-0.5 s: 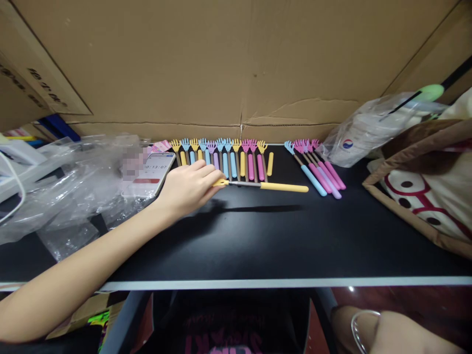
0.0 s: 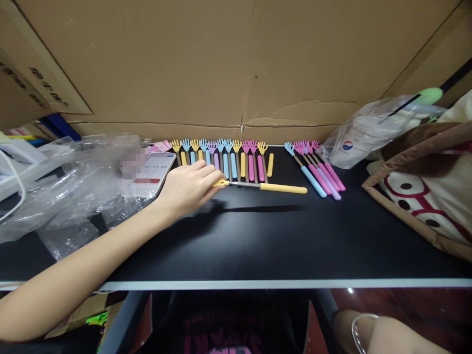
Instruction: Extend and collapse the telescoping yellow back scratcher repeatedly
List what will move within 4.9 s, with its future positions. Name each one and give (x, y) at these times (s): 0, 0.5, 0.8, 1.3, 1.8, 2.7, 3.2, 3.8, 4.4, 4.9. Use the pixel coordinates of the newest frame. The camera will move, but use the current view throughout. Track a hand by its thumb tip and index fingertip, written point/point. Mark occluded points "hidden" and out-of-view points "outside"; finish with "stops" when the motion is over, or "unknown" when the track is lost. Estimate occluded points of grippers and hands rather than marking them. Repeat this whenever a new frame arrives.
yellow telescoping back scratcher: (258, 185) (257, 184) (258, 184) (258, 189) (256, 194) (269, 169) (269, 165) (269, 173) (267, 174) (264, 174)
left hand: (222, 183)/(216, 180) (221, 182)/(216, 179) (223, 183)/(216, 180) (228, 191)/(225, 187) (231, 197)/(228, 194) (184, 169)/(177, 169) (162, 167)/(160, 168) (162, 175)/(164, 172) (164, 172)/(165, 167) (159, 174)/(164, 169)

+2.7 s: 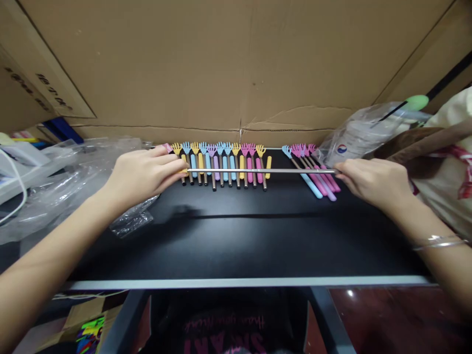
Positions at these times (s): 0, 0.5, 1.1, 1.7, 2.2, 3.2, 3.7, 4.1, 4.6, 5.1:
yellow telescoping back scratcher: (267, 171) (266, 167) (266, 175) (265, 175) (262, 176) (263, 190) (262, 188) (256, 195) (270, 174) (271, 169)
left hand: (185, 170)/(178, 171) (164, 169)/(162, 170) (164, 176)/(165, 174) (165, 174)/(166, 169) (161, 175)/(165, 170) (235, 190)/(233, 187) (242, 190)/(234, 188) (240, 195)/(230, 196) (195, 171)/(185, 175) (175, 165)/(167, 167)
right hand: (331, 173)/(334, 169) (348, 176)/(349, 169) (347, 182)/(350, 172) (341, 180)/(346, 168) (345, 178)/(340, 173) (275, 192)/(270, 185) (265, 190)/(268, 187) (254, 194)/(263, 195) (319, 175)/(340, 181) (342, 174)/(361, 179)

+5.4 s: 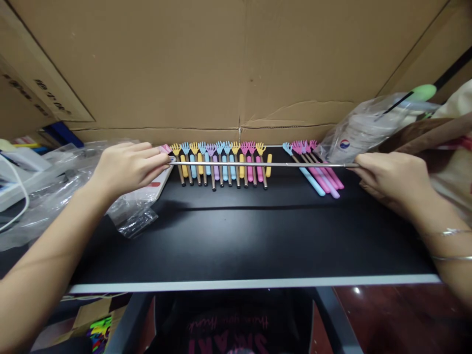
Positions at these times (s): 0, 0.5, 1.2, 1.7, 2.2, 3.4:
yellow telescoping back scratcher: (271, 164) (270, 165) (265, 181) (266, 187) (264, 193) (271, 184)
left hand: (167, 164)/(159, 168) (165, 164)/(159, 163) (219, 183)/(205, 186) (226, 188)/(212, 192) (246, 193)/(233, 194) (237, 186)/(231, 182)
right hand: (349, 170)/(366, 174) (349, 171)/(362, 173) (293, 184)/(305, 187) (292, 187)/(305, 191) (264, 192)/(268, 190) (278, 189)/(278, 186)

